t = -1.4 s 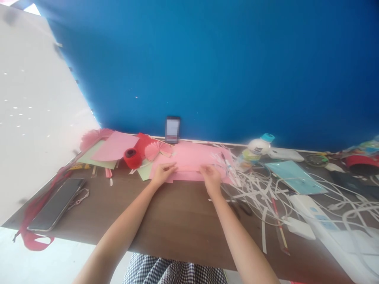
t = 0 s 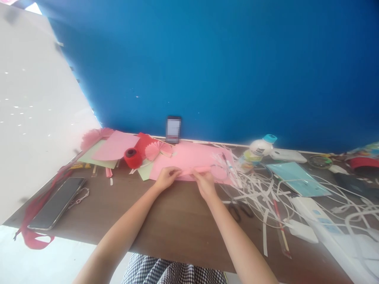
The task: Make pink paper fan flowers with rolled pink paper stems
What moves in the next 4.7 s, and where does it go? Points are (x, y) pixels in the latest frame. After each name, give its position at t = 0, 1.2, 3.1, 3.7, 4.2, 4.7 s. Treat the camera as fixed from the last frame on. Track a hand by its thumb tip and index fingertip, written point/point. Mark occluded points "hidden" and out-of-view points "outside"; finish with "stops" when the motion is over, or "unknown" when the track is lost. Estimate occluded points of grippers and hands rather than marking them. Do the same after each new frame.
pleated pink paper strip: (189, 171) (190, 173) (180, 168) (182, 168) stops
left hand: (180, 172)/(182, 173) (182, 173)/(183, 180) (169, 159)/(168, 156) (174, 164)/(169, 154) (168, 158)/(173, 154) (174, 162)/(177, 166)
right hand: (194, 170)/(193, 170) (201, 167)/(201, 170) (192, 169)/(192, 170) (193, 169)/(193, 170) (195, 167)/(194, 169) (196, 168)/(195, 169)

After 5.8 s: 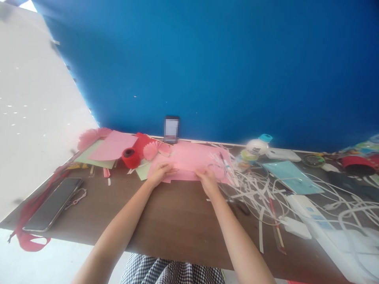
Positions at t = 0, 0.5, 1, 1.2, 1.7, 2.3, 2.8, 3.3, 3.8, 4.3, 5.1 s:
pleated pink paper strip: (184, 169) (185, 168) (184, 168) (184, 168) (183, 168) (182, 168) (180, 169) (179, 170) (177, 170) (176, 170) (185, 170)
left hand: (173, 166)/(174, 166) (175, 167)/(177, 164) (176, 169)/(177, 168) (175, 170)/(176, 170) (175, 169)/(176, 169) (175, 166)/(174, 165) (172, 163)/(170, 159) (178, 168)/(176, 163) (171, 162)/(173, 163) (167, 159)/(173, 160) (177, 170)/(177, 165)
right hand: (195, 169)/(195, 169) (194, 170)/(194, 168) (193, 172)/(193, 171) (193, 171)/(192, 171) (193, 170)/(192, 171) (193, 168)/(196, 168) (188, 171)/(186, 172) (184, 173)/(183, 177) (183, 174)/(182, 180) (185, 175)/(185, 179) (193, 169)/(195, 168)

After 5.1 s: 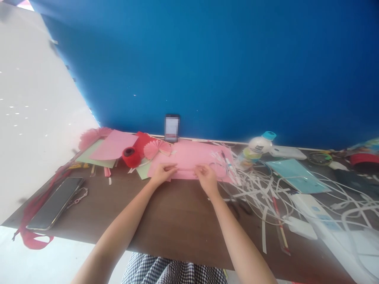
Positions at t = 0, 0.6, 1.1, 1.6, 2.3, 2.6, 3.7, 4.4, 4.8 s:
left hand: (178, 169)/(178, 164) (184, 174)/(185, 175) (186, 175)/(186, 175) (185, 175)/(186, 176) (177, 166)/(177, 160) stops
right hand: (194, 168)/(196, 166) (189, 169)/(190, 169) (194, 167)/(192, 168) (200, 164)/(200, 167) (208, 163)/(207, 164) (202, 165)/(204, 162) (187, 172)/(186, 172) stops

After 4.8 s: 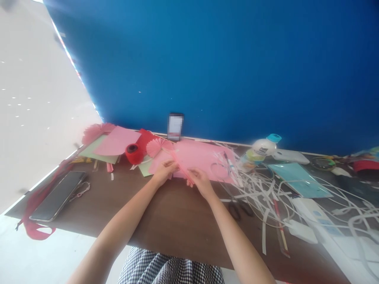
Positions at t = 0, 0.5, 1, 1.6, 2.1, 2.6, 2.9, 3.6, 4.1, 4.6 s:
right hand: (188, 172)/(186, 172) (186, 175)/(187, 170) (192, 172)/(190, 173) (192, 169)/(192, 170) (192, 169)/(191, 169) (190, 168)/(191, 168) (191, 167)/(191, 167) (190, 165)/(190, 166) (189, 165)/(189, 166) (188, 166)/(195, 164)

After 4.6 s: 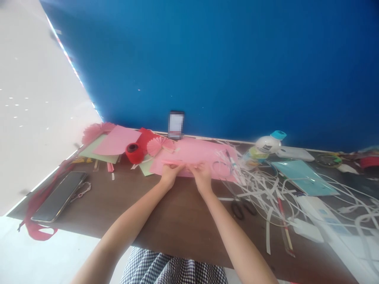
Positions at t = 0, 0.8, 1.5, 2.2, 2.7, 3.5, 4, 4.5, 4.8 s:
left hand: (185, 164)/(184, 164) (179, 159)/(178, 159) (179, 159)/(179, 160) (178, 157)/(179, 158) (174, 155)/(178, 158) (173, 154)/(178, 158) (177, 160)/(176, 158) (179, 163)/(177, 162) (182, 168)/(181, 165)
right hand: (190, 165)/(197, 163) (198, 164)/(198, 163) (200, 163)/(202, 160) (201, 164)/(202, 161) (200, 164)/(202, 162) (200, 163)/(201, 163) (202, 165)/(204, 162) (199, 168)/(201, 164) (196, 171)/(196, 166)

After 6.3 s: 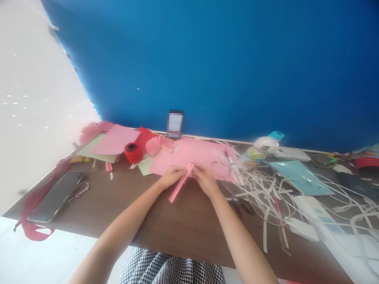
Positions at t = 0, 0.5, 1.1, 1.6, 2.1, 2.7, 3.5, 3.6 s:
pleated pink paper strip: (182, 182) (182, 186) (185, 182) (188, 175) (187, 177) (188, 180) (181, 168) (182, 167)
left hand: (187, 171)/(189, 177) (189, 173)/(186, 182) (192, 174)/(193, 176) (191, 176)/(191, 176) (190, 178)/(191, 177) (192, 178)/(188, 173) (178, 161)/(175, 161) (179, 162)/(177, 163)
right hand: (193, 168)/(191, 163) (191, 169)/(193, 167) (195, 167)/(198, 166) (200, 166)/(203, 164) (197, 166)/(197, 166) (195, 167)/(196, 166) (185, 173)/(185, 167) (189, 171)/(185, 169)

